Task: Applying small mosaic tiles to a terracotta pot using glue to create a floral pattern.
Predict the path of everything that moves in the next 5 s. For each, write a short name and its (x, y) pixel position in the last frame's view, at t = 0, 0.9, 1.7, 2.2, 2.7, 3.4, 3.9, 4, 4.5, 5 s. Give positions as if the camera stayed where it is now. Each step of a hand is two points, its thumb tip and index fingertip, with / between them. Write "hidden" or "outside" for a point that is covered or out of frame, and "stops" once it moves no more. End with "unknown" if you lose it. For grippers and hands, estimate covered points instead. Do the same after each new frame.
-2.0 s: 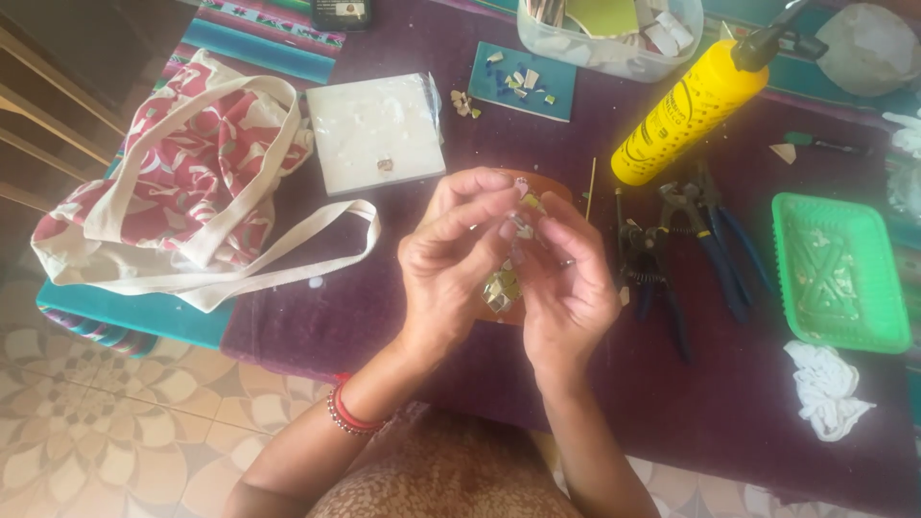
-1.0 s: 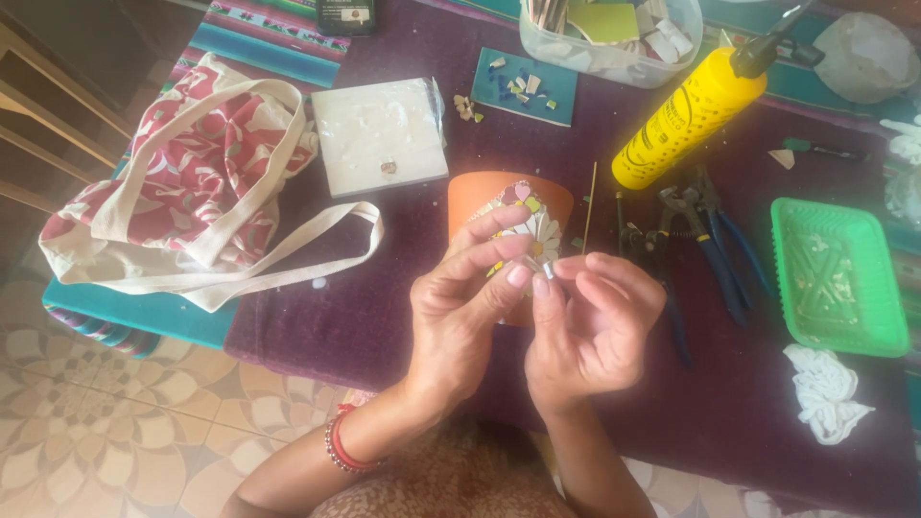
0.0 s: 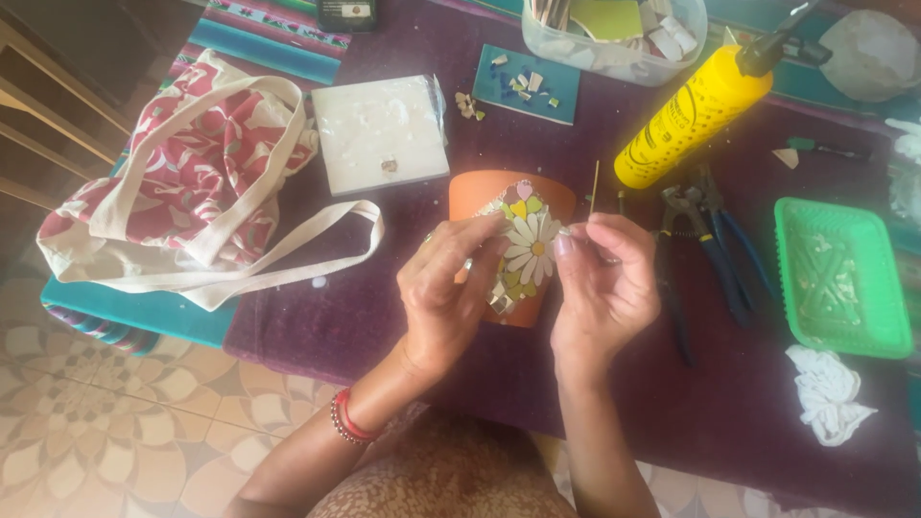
yellow glue bottle: (694, 115) (694, 115) (694, 115) (694, 115) (694, 115) (585, 94) (653, 101) (663, 128) (726, 132) (703, 149)
small mirror mosaic tile: (564, 232) (527, 250) (533, 203) (503, 201) hidden hidden hidden (581, 73) (470, 139) (505, 154)
left hand: (501, 239)/(501, 218) (534, 252)/(532, 233) (533, 218)/(524, 191) (502, 210)/(499, 193) (505, 204)/(519, 190) (500, 136)/(517, 143) (560, 109)/(576, 108) (566, 80)/(588, 62) (476, 154)/(467, 139) (499, 163)/(496, 149)
right hand: (567, 237)/(592, 223) (527, 247)/(553, 250) (549, 224)/(569, 196) (611, 184)/(624, 161) (639, 154)/(659, 132) (551, 122)/(638, 82) (589, 115)/(689, 75) (680, 108)/(702, 105) (597, 179)/(694, 107) (684, 133)/(825, 156)

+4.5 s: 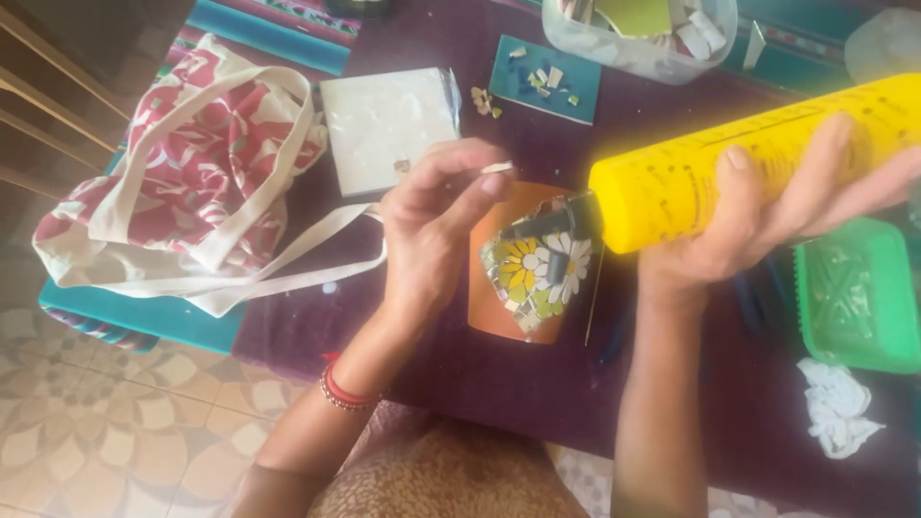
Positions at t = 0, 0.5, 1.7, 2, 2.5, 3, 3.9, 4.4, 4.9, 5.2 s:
yellow glue bottle: (755, 165) (726, 175) (660, 135) (652, 131) (638, 126) (628, 127) (633, 128) (636, 131) (652, 137) (647, 130)
small mirror mosaic tile: (497, 168) (531, 183) (474, 246) (470, 246) (468, 242) (456, 238) (460, 239) (464, 240) (476, 243) (479, 244)
left hand: (502, 183)/(495, 170) (524, 192)/(520, 177) (464, 256)/(465, 247) (466, 250)/(460, 240) (462, 251)/(457, 244) (452, 243)/(447, 244) (459, 247)/(452, 250) (463, 249)/(457, 250) (472, 252)/(466, 257) (474, 252)/(468, 251)
right hand: (628, 216)/(733, 147) (711, 163)/(866, 205) (623, 169)/(652, 68) (624, 175)/(635, 66) (618, 184)/(633, 71) (594, 194)/(630, 80) (586, 192)/(625, 85) (588, 193)/(637, 82) (609, 213)/(697, 76) (598, 191)/(652, 84)

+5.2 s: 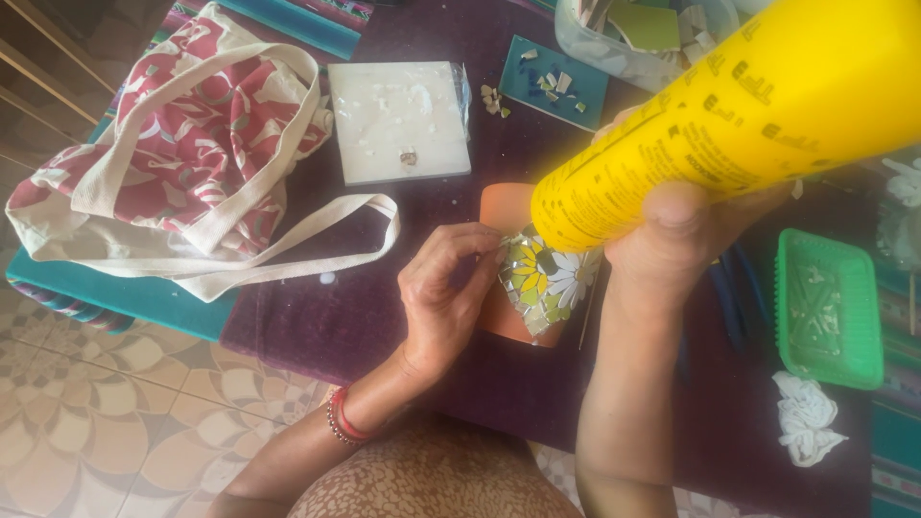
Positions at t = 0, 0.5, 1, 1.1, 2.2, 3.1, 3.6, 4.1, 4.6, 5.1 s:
yellow glue bottle: (702, 140) (702, 134) (670, 112) (679, 109) outside (643, 104) (643, 112) stops
left hand: (498, 248)/(494, 247) (500, 248)/(495, 245) (497, 249)/(495, 245) (497, 250)/(496, 244) (496, 249)/(492, 244) (538, 214)/(562, 212) (554, 95)/(562, 103) (566, 112)/(565, 121) (555, 201)/(556, 194) (558, 230)/(567, 224)
right hand: (664, 200)/(726, 93) (673, 198)/(730, 83) (627, 177)/(717, 62) (639, 173)/(713, 64) outside (663, 159)/(601, 116) (625, 121)/(627, 116) (647, 80)/(673, 112) (656, 196)/(623, 172) (579, 228)/(569, 221)

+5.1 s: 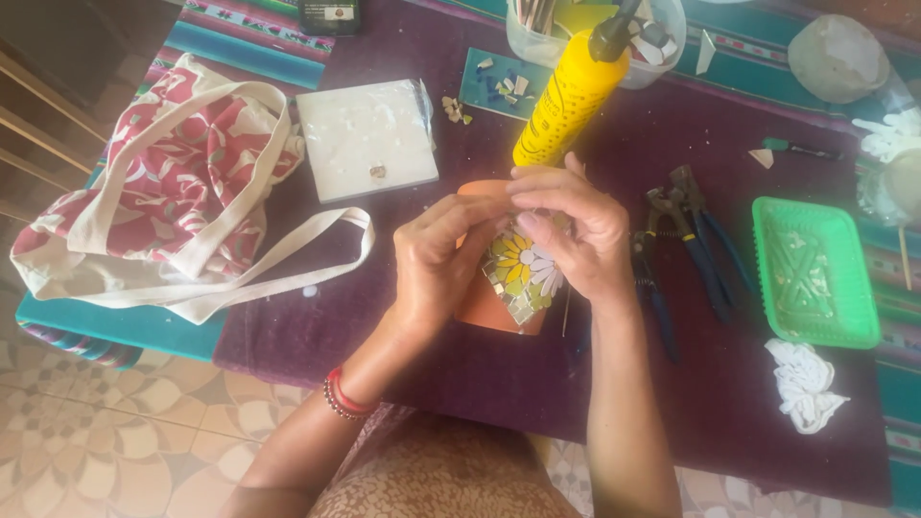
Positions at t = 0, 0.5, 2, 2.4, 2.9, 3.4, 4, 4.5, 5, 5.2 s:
left hand: (503, 216)/(509, 209) (492, 229)/(507, 228) (470, 233)/(478, 236) (478, 233)/(484, 235) (474, 233)/(481, 237) (470, 229)/(479, 234) (468, 225)/(479, 229) (456, 227)/(470, 237) (462, 239)/(475, 253) (458, 239)/(475, 251)
right hand: (520, 211)/(510, 206) (507, 211)/(503, 210) (509, 210)/(490, 208) (518, 208)/(492, 214) (518, 216)/(487, 227) (517, 214)/(489, 225) (516, 213)/(487, 226) (538, 204)/(500, 218) stops

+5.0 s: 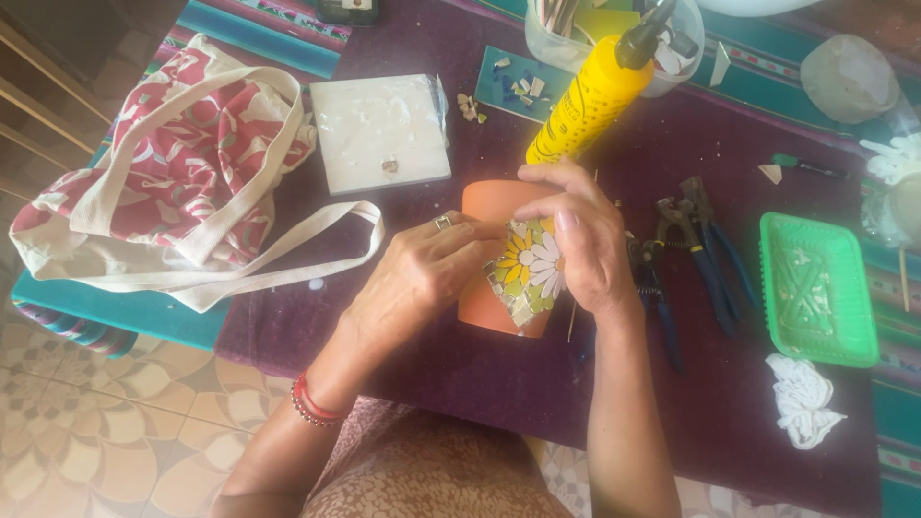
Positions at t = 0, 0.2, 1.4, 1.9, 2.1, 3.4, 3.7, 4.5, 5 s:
right hand: (566, 210)/(520, 220) (565, 211)/(520, 220) (544, 225)/(514, 230) (539, 224)/(515, 230) (544, 220)/(518, 217) (537, 200)/(524, 203) (531, 205)/(520, 206) (549, 192)/(535, 189) (569, 187)/(558, 186)

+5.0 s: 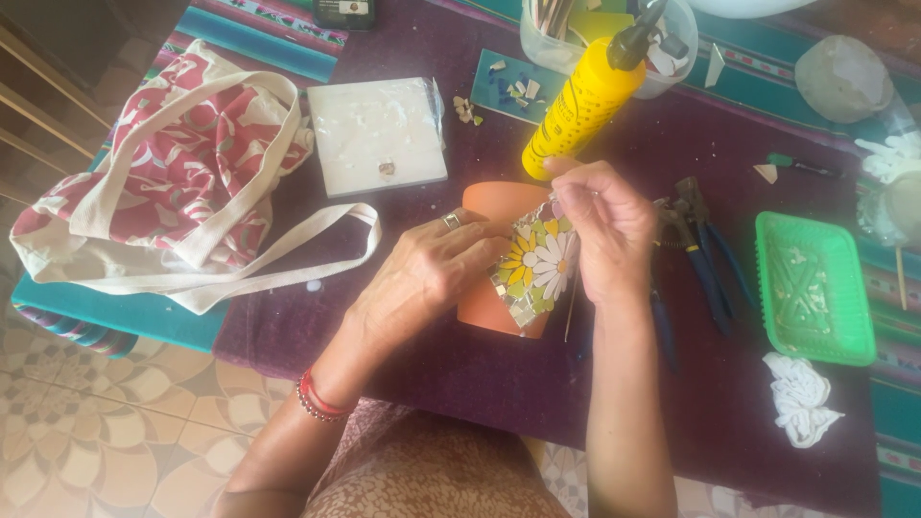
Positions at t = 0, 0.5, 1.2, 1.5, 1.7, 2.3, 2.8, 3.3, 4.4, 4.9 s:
left hand: (491, 247)/(503, 253) (494, 247)/(505, 253) (496, 246)/(509, 249) (497, 248)/(508, 252) (494, 248)/(509, 250) (498, 249)/(511, 253) (492, 245)/(507, 251) (490, 229)/(500, 241) (471, 217)/(482, 212) (487, 236)/(488, 226)
right hand: (563, 187)/(552, 187) (533, 199)/(517, 206) (536, 201)/(521, 208) (533, 203)/(521, 210) (530, 203)/(519, 210) (526, 204)/(520, 205) (531, 202)/(519, 205) (532, 201)/(518, 209) (523, 212)/(517, 209) (503, 231)/(506, 235)

